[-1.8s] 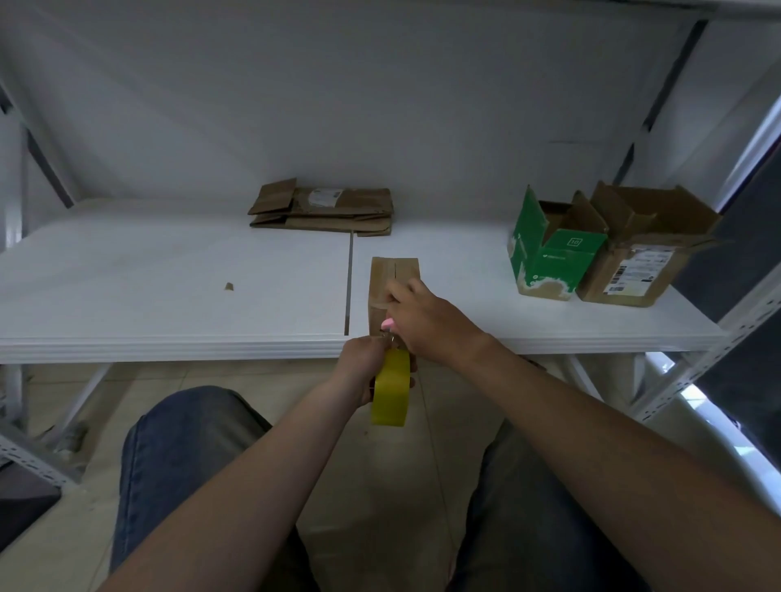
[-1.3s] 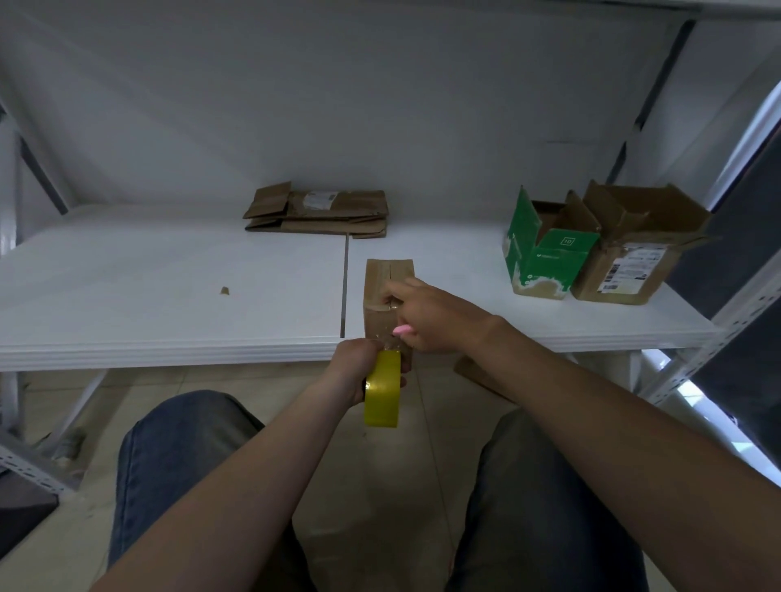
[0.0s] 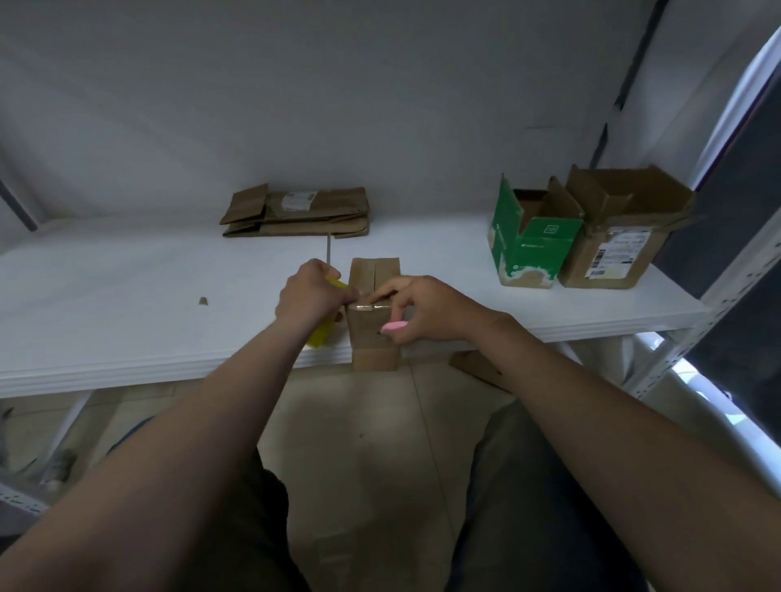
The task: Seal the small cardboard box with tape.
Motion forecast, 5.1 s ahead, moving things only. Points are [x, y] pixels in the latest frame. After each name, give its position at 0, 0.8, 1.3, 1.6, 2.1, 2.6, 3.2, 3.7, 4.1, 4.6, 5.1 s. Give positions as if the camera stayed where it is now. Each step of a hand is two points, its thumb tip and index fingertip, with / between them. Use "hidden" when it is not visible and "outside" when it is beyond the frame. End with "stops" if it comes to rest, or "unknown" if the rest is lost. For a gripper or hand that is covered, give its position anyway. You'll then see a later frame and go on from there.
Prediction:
small brown cardboard box: [375, 311] [380, 314] [380, 305] [380, 302] [378, 299] [378, 299] [378, 299] [378, 299] [378, 299] [378, 299] [376, 271]
yellow tape roll: [323, 317] [325, 315] [321, 307] [306, 289] [366, 254] [400, 270] [421, 306] [438, 308] [442, 303] [424, 286] [415, 263]
small pink box cutter: [394, 326] hidden hidden hidden hidden [440, 308] stops
left hand: [368, 289]/[338, 280] [370, 291]/[341, 279] [360, 276]/[330, 271] [310, 236]/[318, 243] [354, 197]/[356, 179] [349, 203]/[358, 169] [358, 217]/[367, 225] [311, 232]/[314, 240] [335, 294]/[337, 293] [341, 280]/[347, 279] [347, 255]/[361, 260]
right hand: [385, 335]/[398, 337] [366, 315]/[369, 284] [374, 320]/[369, 266] [370, 260]/[376, 248] [352, 229]/[341, 257] [368, 211]/[374, 267] [372, 254]/[396, 298] [409, 283]/[449, 307] [413, 286]/[451, 294] [404, 283]/[435, 280] [392, 257]/[426, 262]

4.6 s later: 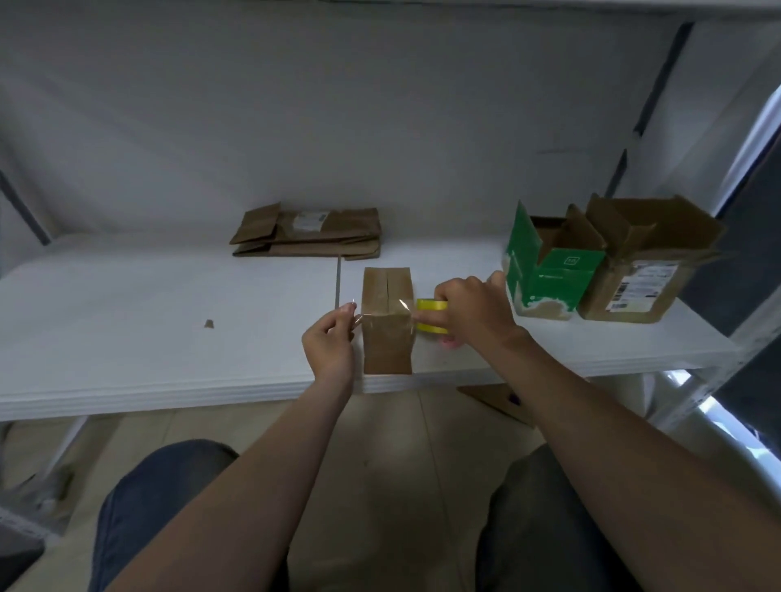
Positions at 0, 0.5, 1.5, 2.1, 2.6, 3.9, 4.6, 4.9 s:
small brown cardboard box: [388, 320] [386, 296] [372, 298] [371, 300] [372, 301] [368, 292] [362, 305] [361, 303]
yellow tape roll: [437, 317] [427, 292] [415, 293] [413, 295] [414, 296] [407, 304] [407, 309] [395, 305]
left hand: [350, 308]/[356, 307] [357, 280]/[371, 286] [353, 264]/[354, 294] [362, 276]/[363, 289] [350, 285]/[349, 302] [349, 303]/[352, 250] [354, 286]/[364, 275] [368, 290]/[366, 275]
right hand: [416, 314]/[448, 311] [403, 285]/[439, 291] [390, 288]/[421, 293] [386, 297]/[419, 297] [389, 295]/[420, 295] [395, 316]/[406, 300] [387, 306]/[402, 304] [380, 300]/[397, 301]

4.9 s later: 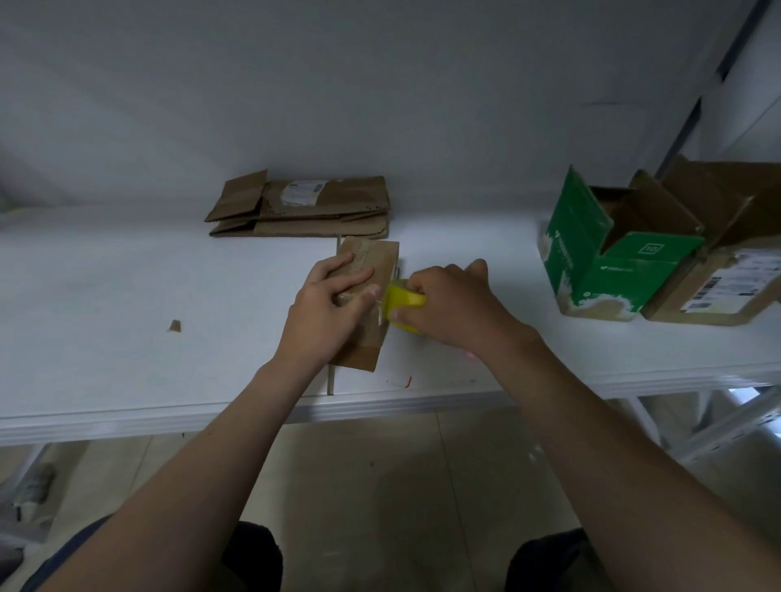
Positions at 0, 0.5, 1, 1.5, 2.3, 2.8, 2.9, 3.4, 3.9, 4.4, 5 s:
small brown cardboard box: [365, 302] [365, 292] [407, 259] [423, 252] [393, 272] [393, 271] [392, 271] [390, 271] [392, 271] [387, 270] [386, 265]
yellow tape roll: [410, 308] [419, 298] [398, 365] [366, 291] [358, 329] [366, 331] [366, 331] [362, 332] [361, 332] [357, 330] [356, 327]
small pink box cutter: [472, 354] [472, 354] [472, 354] [472, 354] [472, 354] [473, 352] [469, 323] [451, 243] [458, 225] [437, 240] [400, 285]
left hand: [374, 286]/[371, 266] [380, 292]/[322, 239] [410, 305]/[412, 197] [401, 224]/[370, 203] [372, 291]/[384, 239] [383, 290]/[383, 235] [383, 292]/[379, 236] [382, 289]/[378, 234] [383, 287]/[379, 233] [373, 289]/[338, 256] [367, 277]/[370, 286]
right hand: [390, 302]/[412, 302] [400, 299]/[415, 285] [397, 314]/[405, 185] [421, 250]/[437, 194] [394, 285]/[409, 228] [466, 355]/[487, 354] [461, 335]/[470, 337] [449, 253]/[462, 236] [458, 234]/[451, 235] [445, 247]/[425, 241] [389, 282]/[397, 285]

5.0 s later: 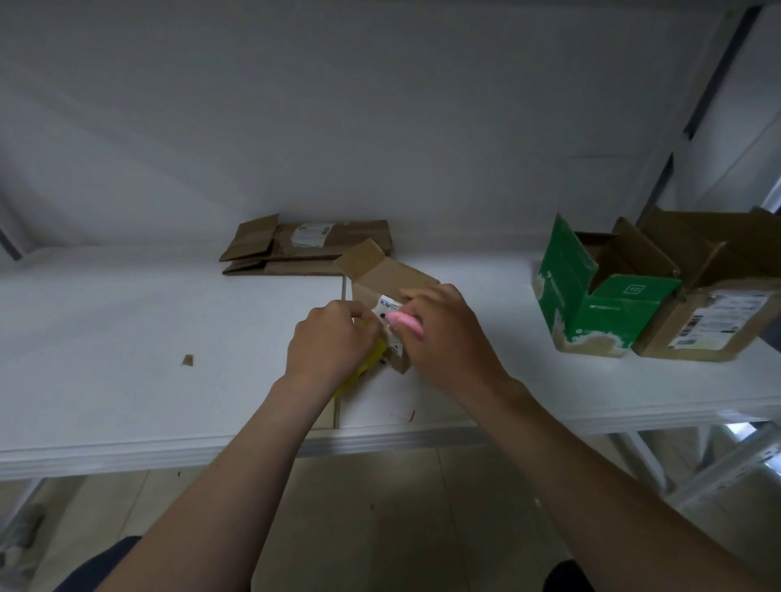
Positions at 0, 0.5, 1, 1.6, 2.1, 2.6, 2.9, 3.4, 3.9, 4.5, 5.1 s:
small brown cardboard box: [390, 303] [384, 303] [391, 303] [395, 309] [388, 309] [408, 326] [403, 377] [398, 367] [397, 380] stops
yellow tape roll: [362, 361] [354, 377] [336, 380] [335, 377] [325, 368] [312, 343] [323, 347] [324, 340] [397, 340] [486, 487] [504, 504]
small pink box cutter: [405, 322] [393, 327] [402, 347] [460, 369] [458, 378] stops
left hand: [374, 314]/[376, 322] [364, 317]/[369, 335] [344, 317]/[354, 331] [345, 312]/[354, 323] [330, 298]/[342, 311] [313, 271]/[313, 282] [345, 291]/[330, 293] [330, 279]/[331, 282] [382, 274]/[398, 264] [442, 351]/[396, 239] [375, 329]/[376, 320]
right hand: [395, 319]/[401, 321] [383, 316]/[396, 310] [394, 349]/[409, 352] [460, 345]/[463, 325] [381, 334]/[409, 260] [378, 294]/[424, 259] [363, 345]/[407, 304] [391, 312]/[412, 302] [360, 321]/[354, 329] [438, 411]/[417, 474] [477, 407]/[522, 496]

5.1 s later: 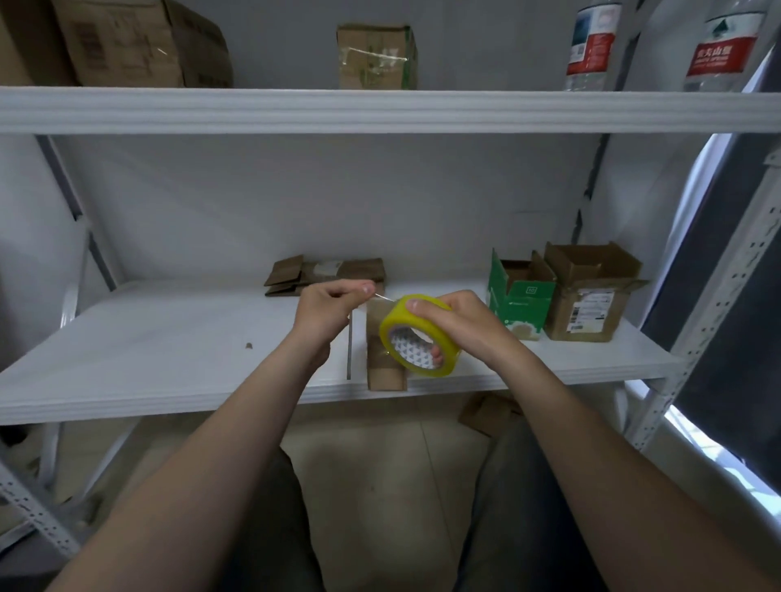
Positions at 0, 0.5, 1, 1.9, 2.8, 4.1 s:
small brown cardboard box: [386, 345] [386, 345] [386, 345] [382, 323] stops
yellow tape roll: [419, 336] [434, 329] [429, 332] [412, 316] stops
left hand: [372, 287]/[373, 285] [351, 315]/[349, 309] [357, 325]/[353, 320] [357, 316]/[351, 308] [389, 303]/[364, 308] [373, 323]/[365, 316]
right hand: [408, 301]/[425, 333] [424, 302]/[440, 322] [425, 309]/[444, 333] [409, 296]/[426, 318] stops

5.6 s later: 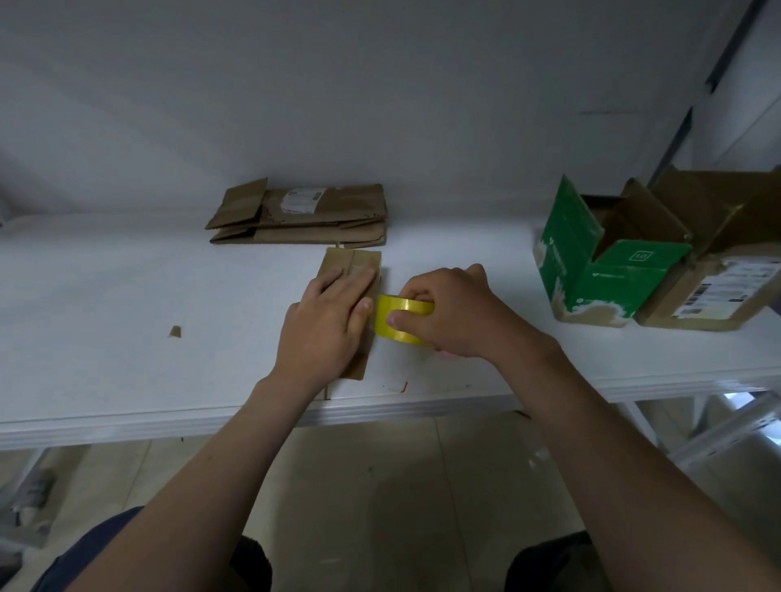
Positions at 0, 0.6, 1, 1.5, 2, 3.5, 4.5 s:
small brown cardboard box: [350, 310] [351, 307] [352, 308] [363, 299] [363, 241] [381, 276] [386, 276]
yellow tape roll: [405, 320] [416, 313] [413, 314] [412, 316] [363, 340] [349, 296] [350, 309]
small pink box cutter: [447, 354] [447, 354] [447, 354] [447, 354] [447, 354] [447, 354] [441, 293]
left hand: [363, 297]/[367, 268] [373, 305]/[361, 267] [373, 315]/[339, 275] [378, 293]/[335, 246] [388, 273]/[368, 179] [365, 296]/[373, 254] [379, 296]/[374, 249]
right hand: [392, 305]/[408, 309] [396, 293]/[419, 301] [392, 294]/[419, 303] [382, 291]/[421, 307] [374, 277]/[429, 247] [383, 293]/[409, 241] [438, 278]/[444, 277]

